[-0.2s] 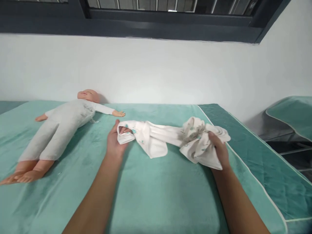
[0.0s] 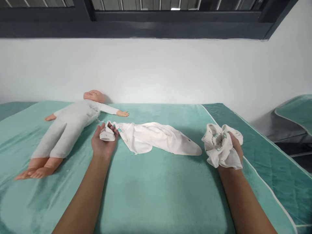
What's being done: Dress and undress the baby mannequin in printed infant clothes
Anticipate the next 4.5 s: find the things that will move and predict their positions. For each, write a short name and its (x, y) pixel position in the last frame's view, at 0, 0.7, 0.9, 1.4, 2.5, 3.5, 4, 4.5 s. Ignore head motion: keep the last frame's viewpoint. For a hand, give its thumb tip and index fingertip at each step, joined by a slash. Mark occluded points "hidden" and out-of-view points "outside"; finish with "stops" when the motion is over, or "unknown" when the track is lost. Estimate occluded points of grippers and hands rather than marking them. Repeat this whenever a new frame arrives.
white printed baby shirt: (152, 136) (151, 136) (151, 136) (152, 136) (149, 129) (148, 179) (153, 148) (150, 142)
white printed baby pants: (222, 146) (230, 159) (231, 163) (234, 162) stops
left hand: (100, 124)/(104, 125) (127, 127)/(96, 118) (129, 128)/(103, 116) (132, 132)/(131, 121) (121, 122)/(126, 116) (91, 133)/(96, 128) (141, 136)/(144, 135) (141, 124)/(133, 116)
right hand: (228, 131)/(222, 135) (226, 141)/(228, 136) (226, 144)/(227, 139) (184, 132)/(187, 123) (172, 118)/(164, 113) (210, 120)/(199, 124) (152, 132)/(150, 125) (155, 127)/(161, 116)

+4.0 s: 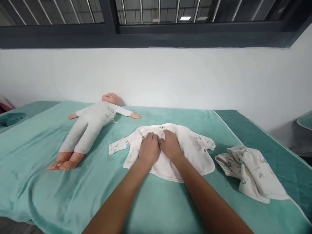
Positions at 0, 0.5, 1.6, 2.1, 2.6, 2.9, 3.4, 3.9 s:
white printed baby shirt: (166, 151) (163, 144) (166, 139) (165, 139) (164, 138) (162, 136) stops
left hand: (155, 139)/(157, 137) (155, 127)/(147, 119) (155, 126)/(150, 119) (153, 125)/(149, 118) (154, 126)/(151, 121) (157, 129)/(156, 125) (156, 128)/(157, 128) (156, 127)/(158, 127)
right hand: (165, 135)/(163, 129) (168, 131)/(175, 120) (172, 127)/(178, 119) (170, 127)/(174, 118) (167, 129)/(168, 124) (160, 130)/(163, 124) stops

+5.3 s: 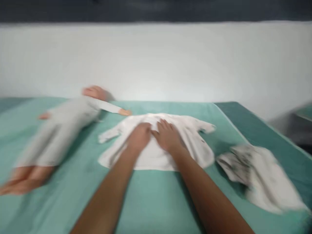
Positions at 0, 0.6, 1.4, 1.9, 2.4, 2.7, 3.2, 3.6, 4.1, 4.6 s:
white printed baby shirt: (156, 143) (159, 146) (160, 142) (160, 142) (159, 141) (161, 142) (158, 146) (157, 149) (160, 152) (164, 147)
left hand: (153, 129)/(157, 128) (134, 130)/(140, 123) (105, 128)/(105, 124) (105, 127)/(107, 124) (121, 129)/(124, 128) (125, 131)/(126, 134) (121, 141)/(123, 140) (132, 173)/(130, 173) (129, 170)/(126, 176) (126, 170)/(127, 173)
right hand: (155, 135)/(159, 123) (155, 134)/(158, 124) (136, 134)/(136, 130) (136, 134)/(135, 134) (139, 131)/(136, 130) (142, 130)/(142, 123) (157, 135)/(161, 125) (148, 177)/(146, 155) (189, 149)/(194, 156) (224, 124)/(219, 120)

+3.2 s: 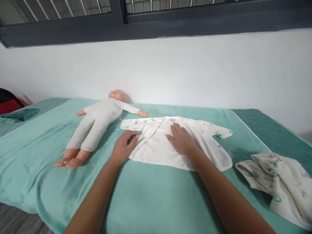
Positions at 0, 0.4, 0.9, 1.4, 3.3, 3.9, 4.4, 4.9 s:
baby mannequin: (101, 112) (101, 112) (101, 112) (101, 112) (114, 112) (175, 126) (173, 130) (175, 134)
white printed baby shirt: (172, 142) (172, 143) (174, 144) (176, 143) (195, 153) stops
left hand: (137, 136)/(138, 136) (146, 164)/(144, 164) (144, 162)/(141, 167) (141, 161)/(142, 165) (99, 113)/(108, 119) (167, 132)/(167, 129) (163, 133)/(168, 134) unknown
right hand: (168, 134)/(171, 126) (161, 169)/(159, 151) (200, 147)/(204, 155) (234, 128)/(229, 125) (119, 92)/(127, 94) (175, 99)/(186, 97) (165, 104)/(169, 102) (145, 118)/(148, 115)

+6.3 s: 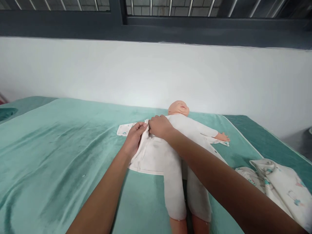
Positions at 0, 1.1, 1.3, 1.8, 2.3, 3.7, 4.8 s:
baby mannequin: (181, 143) (171, 136) (167, 138) (168, 141) (167, 139) (166, 139) (158, 138)
white printed baby shirt: (154, 153) (151, 148) (151, 147) (166, 144) (154, 140) (195, 153) (200, 143)
right hand: (149, 127)/(151, 127) (185, 122)/(190, 118) (178, 125)/(183, 119) (179, 126)/(183, 120) (179, 125)/(185, 119) (215, 125)/(211, 120) (218, 121)/(224, 128)

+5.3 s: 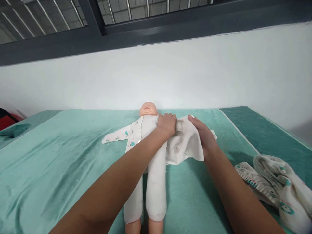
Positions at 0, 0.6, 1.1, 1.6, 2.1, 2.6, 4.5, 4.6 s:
white printed baby shirt: (171, 140) (151, 137) (151, 141) (150, 139) (150, 140) (145, 142) (149, 141) (150, 139)
left hand: (175, 128)/(176, 121) (150, 118)/(154, 118) (148, 116)/(149, 116) (129, 151)/(133, 143) (133, 167)/(134, 152) (126, 167)/(130, 155) (136, 139)/(139, 137) (138, 137)/(141, 133)

